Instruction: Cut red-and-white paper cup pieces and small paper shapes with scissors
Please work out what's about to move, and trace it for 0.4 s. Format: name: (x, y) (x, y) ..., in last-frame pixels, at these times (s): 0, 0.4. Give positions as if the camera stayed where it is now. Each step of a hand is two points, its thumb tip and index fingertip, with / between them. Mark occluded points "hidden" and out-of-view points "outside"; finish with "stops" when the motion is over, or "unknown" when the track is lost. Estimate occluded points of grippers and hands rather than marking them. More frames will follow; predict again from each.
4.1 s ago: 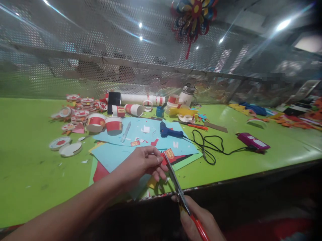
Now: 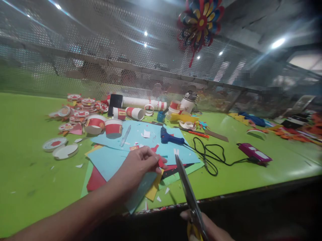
red paper cup piece: (161, 163) (168, 180)
left hand: (163, 158)/(158, 163) (170, 175)/(167, 177)

